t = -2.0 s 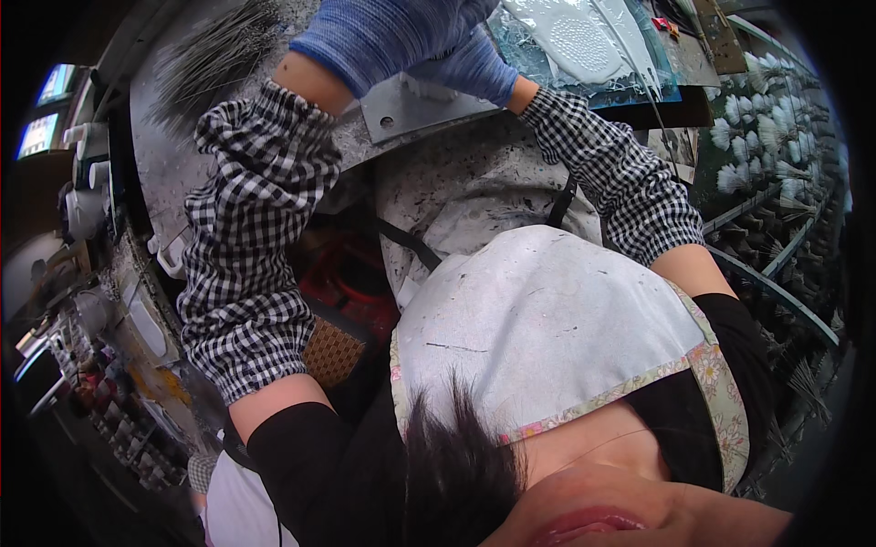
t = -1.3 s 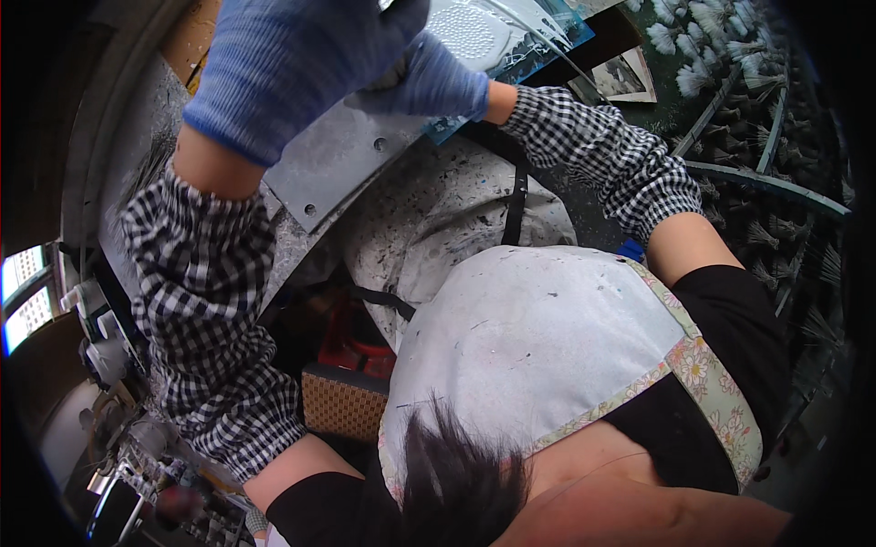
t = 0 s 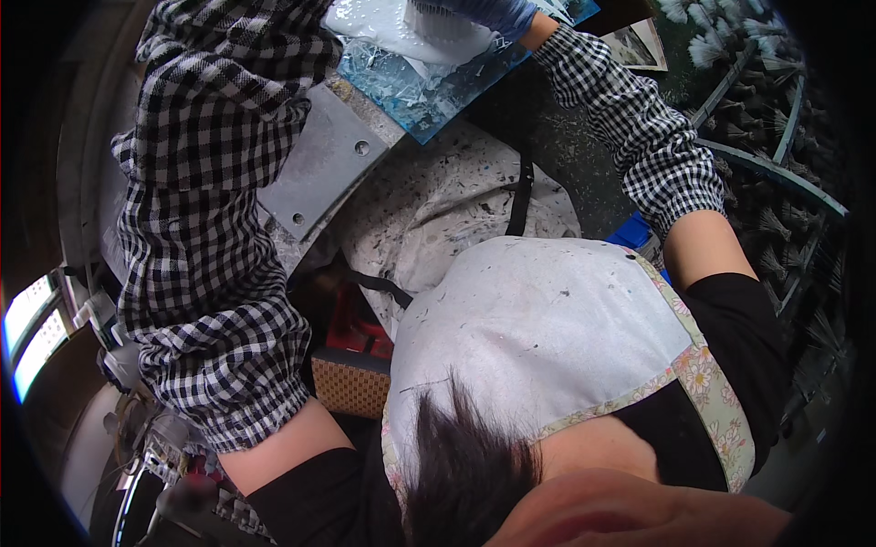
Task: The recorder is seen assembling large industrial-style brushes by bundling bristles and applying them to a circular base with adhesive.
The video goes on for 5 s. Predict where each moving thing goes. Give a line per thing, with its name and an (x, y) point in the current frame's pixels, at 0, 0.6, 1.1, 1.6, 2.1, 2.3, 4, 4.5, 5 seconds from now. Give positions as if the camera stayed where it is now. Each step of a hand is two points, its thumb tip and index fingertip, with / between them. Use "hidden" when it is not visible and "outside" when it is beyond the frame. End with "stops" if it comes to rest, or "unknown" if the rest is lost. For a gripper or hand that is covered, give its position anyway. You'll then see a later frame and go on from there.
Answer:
bundle of thin wire brushes: (438, 19) (436, 17) (432, 16) outside (242, 190) (235, 186) (151, 220) (244, 200) (251, 203)
right hand: outside outside outside (390, 22)/outside (246, 65)/(232, 61) (215, 63)/(219, 55) (113, 155)/(126, 195) (209, 178)/(158, 156) (199, 186)/(158, 184)

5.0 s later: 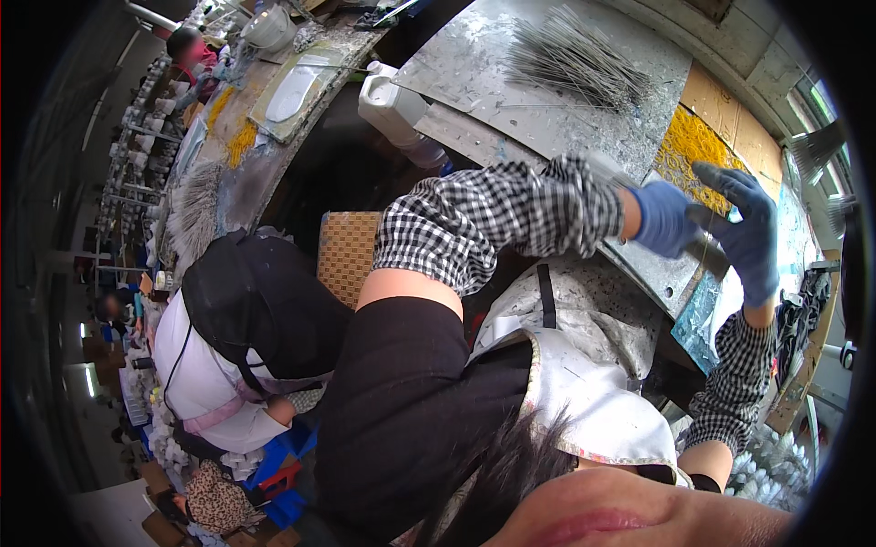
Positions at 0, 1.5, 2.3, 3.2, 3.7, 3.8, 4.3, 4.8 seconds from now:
bundle of thin wire brushes: (660, 216) (703, 228) (562, 170) (568, 174) (672, 183) (682, 200) (731, 279) hidden
yellow rubber band: hidden (653, 233) hidden (544, 101) (696, 114) hidden hidden hidden
left hand: (683, 244)/(680, 236) (680, 189)/(717, 211) (529, 160)/(564, 162) (579, 144)/(585, 148) (689, 178)/(691, 175) (706, 188)/(704, 181) (780, 268)/(781, 256) (756, 325)/(773, 320)
right hand: (701, 204)/(706, 169) (783, 303)/(794, 293) (639, 242)/(641, 235) (683, 231)/(678, 222) (677, 248)/(683, 246) (686, 253)/(694, 246) (737, 298)/(743, 295) (735, 306)/(748, 293)

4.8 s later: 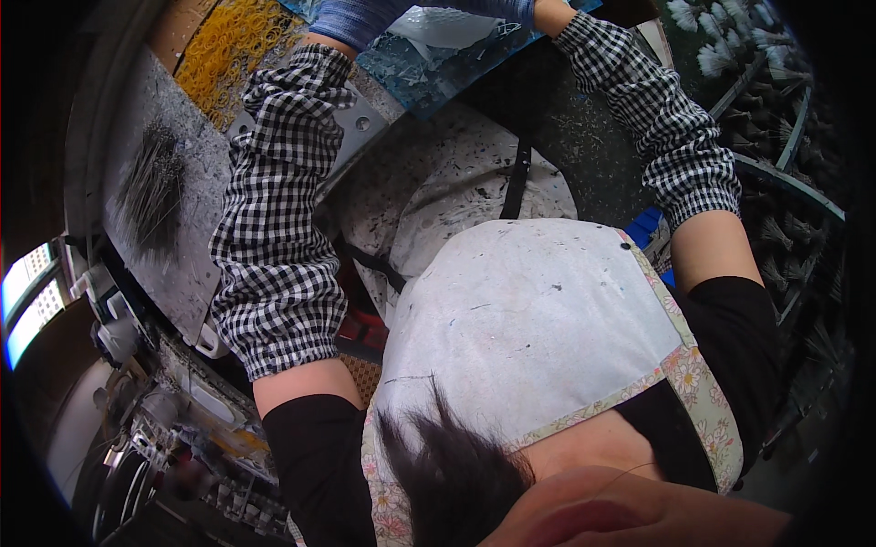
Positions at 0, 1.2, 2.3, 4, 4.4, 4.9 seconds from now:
bundle of thin wire brushes: hidden (202, 220) (81, 220) hidden hidden hidden
left hand: outside (173, 260)/(181, 212) (44, 225)/(50, 226) unknown
right hand: outside (389, 164)/(386, 144) unknown

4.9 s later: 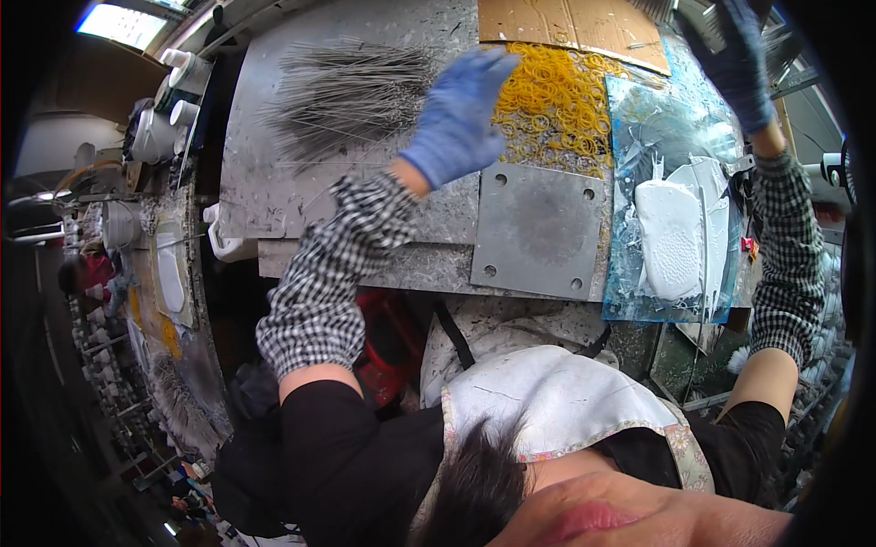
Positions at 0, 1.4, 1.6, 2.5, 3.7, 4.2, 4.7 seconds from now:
bundle of thin wire brushes: hidden (354, 140) (426, 171) hidden (504, 259) (501, 247) (497, 255)
left hand: (503, 122)/(520, 58) (336, 195)/(332, 174) (453, 183)/(451, 149) (570, 223)/(568, 181) (498, 201)/(509, 162) (502, 253)/(509, 218) (493, 314)/(492, 300)
right hand: (674, 15)/outside (403, 47)/(390, 19) (318, 191)/outside (439, 353)/(422, 148) (513, 229)/(523, 180) (498, 267)/(513, 212) (494, 330)/(489, 304)

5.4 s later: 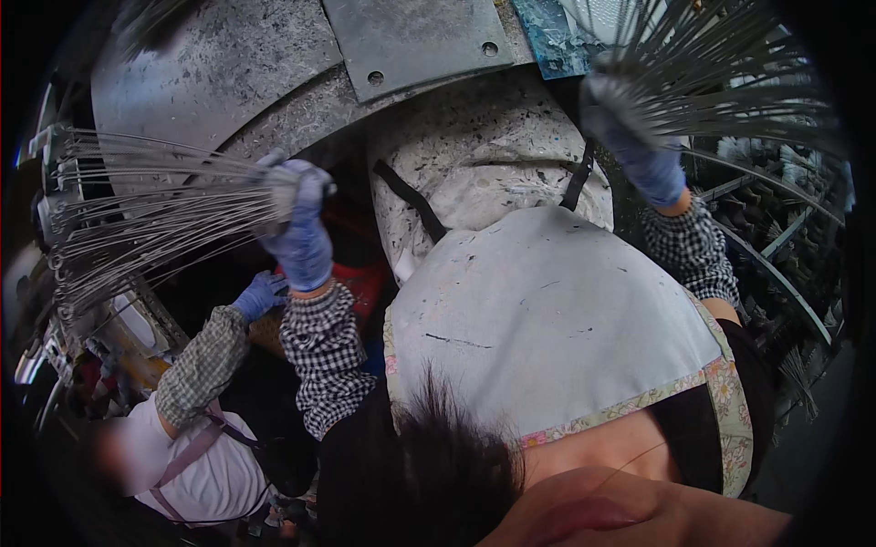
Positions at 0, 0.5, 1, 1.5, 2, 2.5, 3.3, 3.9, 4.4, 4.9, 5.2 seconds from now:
bundle of thin wire brushes: (178, 208) (470, 70) (477, 63) (484, 88) (547, 118) outside outside outside outside outside (471, 39)
left hand: (310, 179)/(286, 163) (539, 187)/(518, 133) (559, 175)/(503, 111) (532, 194)/(508, 115) (559, 187)/(505, 8) outside outside outside outside (457, 54)/outside (462, 81)/outside
right hand: (584, 112)/(579, 74) (501, 195)/(477, 135) (516, 155)/(502, 144) (527, 173)/(504, 154) (559, 99)/(542, 75) (511, 7)/outside (494, 11)/outside outside outside (447, 35)/outside (456, 72)/(432, 7)

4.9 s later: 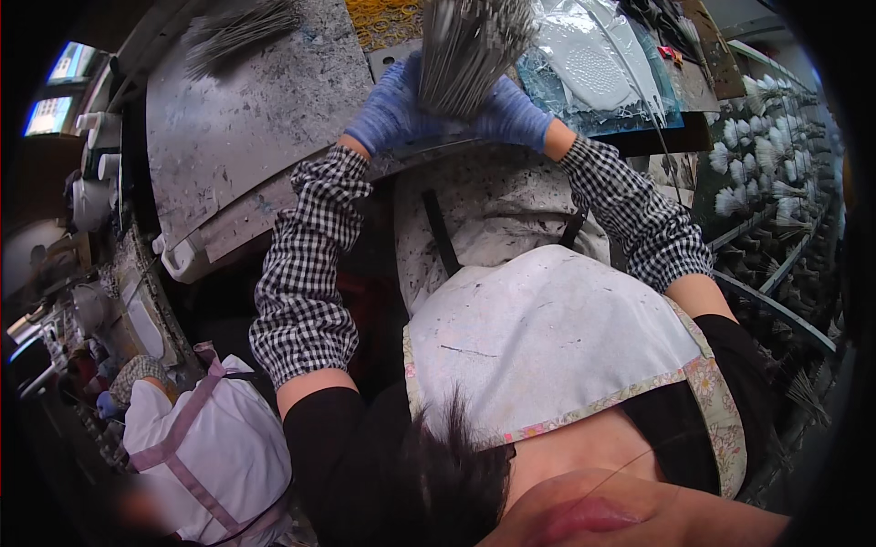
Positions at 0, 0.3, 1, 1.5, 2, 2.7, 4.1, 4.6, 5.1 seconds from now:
bundle of thin wire brushes: (468, 52) (471, 109) (477, 143) (450, 128) (463, 140) (420, 177) (374, 135) (451, 51) (475, 46)
left hand: (460, 122)/(450, 56) (463, 145)/(451, 74) (487, 197)/(479, 176) (492, 216)/(487, 183) (531, 250)/(503, 183) (333, 128)/(342, 115) (258, 148)/(274, 138) (478, 32)/(467, 6) (468, 8)/outside
right hand: (451, 105)/(441, 72) (459, 137)/(443, 81) (476, 218)/(470, 184) (487, 216)/(462, 199) (492, 225)/(476, 194) (508, 191)/(485, 145) (491, 139)/(487, 132) (544, 9)/(556, 16) outside

